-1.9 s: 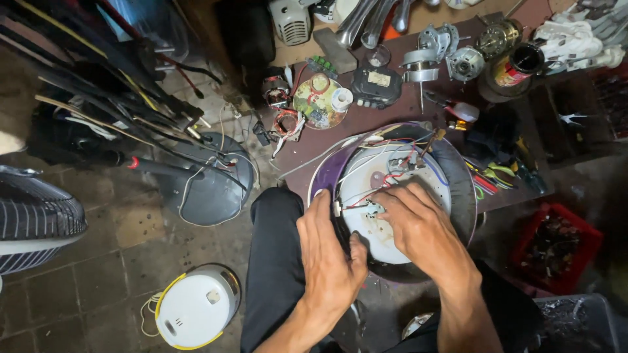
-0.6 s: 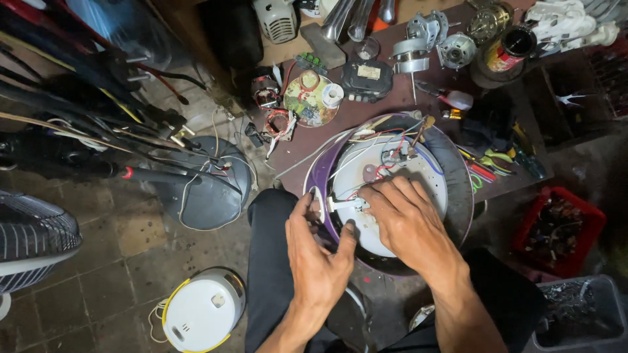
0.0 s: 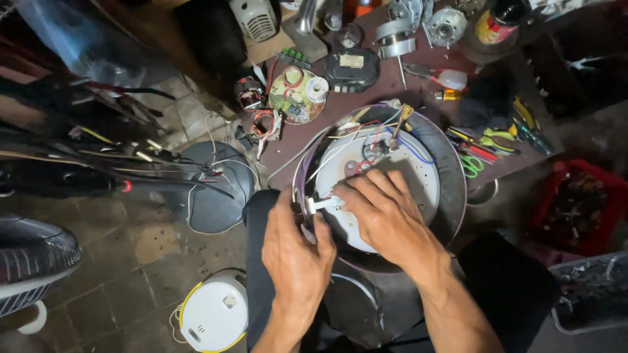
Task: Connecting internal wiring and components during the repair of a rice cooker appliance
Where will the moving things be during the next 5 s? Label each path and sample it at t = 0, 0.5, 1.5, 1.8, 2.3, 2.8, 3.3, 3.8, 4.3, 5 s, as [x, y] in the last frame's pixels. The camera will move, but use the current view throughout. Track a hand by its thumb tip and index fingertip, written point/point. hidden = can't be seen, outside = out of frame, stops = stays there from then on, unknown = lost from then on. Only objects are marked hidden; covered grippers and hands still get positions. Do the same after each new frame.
purple rice cooker: [380, 188] [377, 189] [382, 186] [380, 183] [353, 184] [349, 182] [350, 184] [348, 187] [352, 189] [371, 200]
metal switch lever assembly with white tab: [332, 203] [322, 193] [318, 195] [328, 198] [324, 198] [324, 200] [324, 198] [321, 202] [322, 203] [326, 213]
left hand: [317, 220]/[290, 185] [291, 209]/[274, 186] [301, 211]/[286, 187] [309, 214]/[292, 188] [302, 214]/[289, 190] [304, 215]/[290, 192] [306, 218]/[292, 195] [305, 219]/[291, 197] [308, 218]/[294, 199] [337, 210]/[293, 191]
right hand: [350, 207]/[337, 187] [347, 196]/[339, 173] [341, 186]/[331, 186] [340, 202]/[343, 189] [347, 203]/[348, 199] [353, 207]/[349, 206] [348, 204]/[344, 201] [351, 208]/[340, 199] [347, 210]/[339, 201] [354, 222]/[334, 209]

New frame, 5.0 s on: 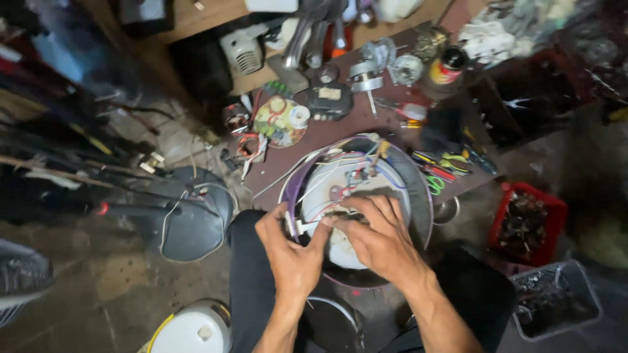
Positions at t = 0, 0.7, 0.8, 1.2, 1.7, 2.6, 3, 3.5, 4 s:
purple rice cooker: [357, 211] [343, 208] [321, 214] [314, 222] [306, 225] [303, 228] [311, 224] [313, 225] [331, 216]
metal switch lever assembly with white tab: [319, 225] [310, 217] [303, 219] [293, 230] [283, 237] [280, 245] [291, 236] [293, 231] [306, 224]
long red screwdriver: hidden [412, 183] [412, 183] [412, 183] [412, 183] [412, 183] [417, 182] [432, 146] [443, 157]
left hand: [328, 222]/[287, 207] [291, 225]/[267, 218] [283, 227]/[259, 221] [272, 239]/[251, 227] [260, 246]/[240, 226] [257, 251]/[237, 232] [269, 244]/[248, 225] [270, 240]/[252, 219] [284, 233]/[267, 213]
right hand: [344, 230]/[327, 219] [427, 205]/[421, 189] [433, 202]/[419, 192] [446, 198]/[444, 190] [423, 152]/[420, 140] [423, 140]/[419, 134] [425, 175]/[420, 174] [435, 169]/[437, 166] [425, 190]/[423, 181]

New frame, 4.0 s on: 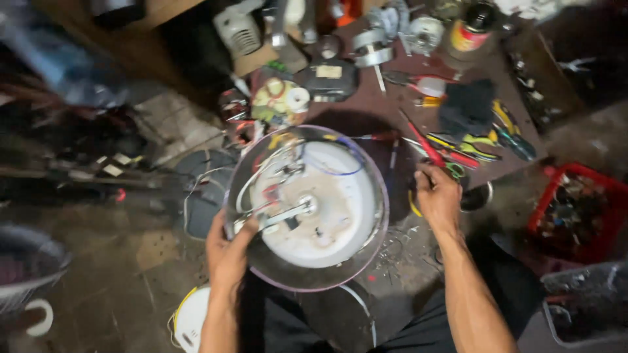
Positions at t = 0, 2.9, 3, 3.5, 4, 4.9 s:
purple rice cooker: [306, 208] [407, 196] [393, 199] [253, 247] [258, 243] hidden
metal switch lever assembly with white tab: [279, 217] hidden hidden [235, 266] [242, 262] hidden
right hand: [422, 176]/[421, 166] [396, 271]/[382, 230] [408, 262]/[398, 230] [348, 202]/[345, 205] [344, 187]/[339, 183] [438, 150]/[452, 143]

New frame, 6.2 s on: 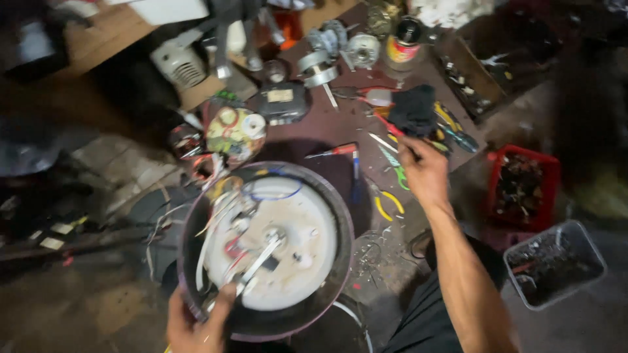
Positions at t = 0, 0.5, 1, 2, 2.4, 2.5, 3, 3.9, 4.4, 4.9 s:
purple rice cooker: [266, 251] [264, 238] [262, 241] [269, 245] [266, 246] [266, 245] [268, 246] [266, 243] stops
metal switch lever assembly with white tab: [255, 265] [243, 264] [247, 264] [242, 277] [240, 278] [241, 277] [245, 276] [245, 269] [246, 266] [237, 272]
left hand: [229, 298]/[195, 280] [220, 289]/[183, 282] [219, 291]/[182, 285] [226, 300]/[185, 289] [224, 300]/[183, 294] [225, 300]/[183, 294] [228, 301]/[187, 293] [230, 292]/[189, 293] [228, 289]/[188, 287] [226, 289]/[186, 287]
right hand: [401, 151]/[399, 140] [306, 249]/[301, 240] [268, 276]/[269, 227] [234, 251]/[218, 237] [223, 253]/[215, 251] [229, 251]/[223, 243] [251, 263]/[233, 239] [276, 244]/[264, 223] [272, 251]/[268, 228] [256, 266]/[241, 251]

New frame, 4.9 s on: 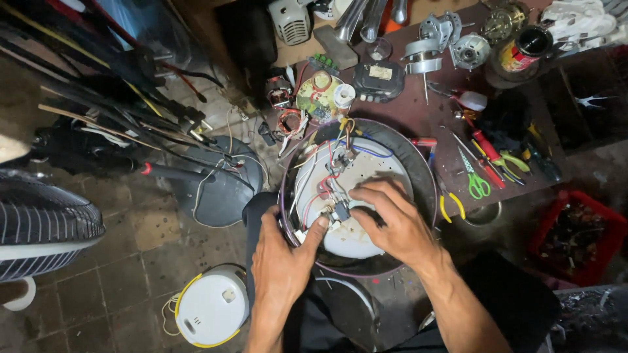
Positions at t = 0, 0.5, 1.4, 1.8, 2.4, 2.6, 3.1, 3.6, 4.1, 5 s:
purple rice cooker: [358, 198] [362, 199] [362, 199] [362, 199] [362, 199] [362, 199] [359, 195] [343, 196] [341, 197] [359, 200]
left hand: [323, 224]/[278, 211] [330, 230]/[315, 212] [333, 239]/[331, 215] [331, 237]/[330, 217] [337, 233]/[336, 214] [339, 235]/[333, 220] [325, 229]/[328, 220] [311, 231]/[317, 221] [308, 232]/[318, 222] [332, 237]/[334, 227]
right hand: [355, 213]/[352, 194] [358, 214]/[354, 197] [360, 213]/[354, 196] [360, 214]/[353, 197] [360, 215]/[352, 199] [360, 216]/[354, 198] [384, 224]/[378, 213] [354, 241]/[349, 229] [336, 236]/[333, 229] [391, 213]/[386, 201]

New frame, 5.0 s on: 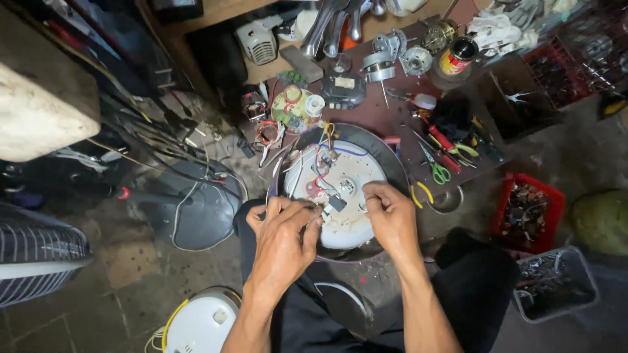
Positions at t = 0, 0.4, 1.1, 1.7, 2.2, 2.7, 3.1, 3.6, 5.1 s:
metal switch lever assembly with white tab: [332, 205] [329, 199] [330, 192] [334, 191] [327, 200] [331, 198] [335, 194] [336, 191] [331, 186]
left hand: [321, 223]/[322, 214] [318, 224]/[316, 211] [321, 220]/[317, 200] [321, 214]/[341, 187] [316, 224]/[308, 183] [321, 224]/[330, 191] [324, 225]/[326, 188] [320, 219]/[312, 180] [321, 214]/[317, 197]
right hand: [369, 200]/[363, 191] [352, 196]/[346, 183] [349, 187]/[348, 179] [345, 189]/[344, 182] [346, 190]/[344, 182] [345, 191]/[344, 184] [357, 184]/[353, 175] [416, 168]/[418, 162] [348, 185]/[344, 178]

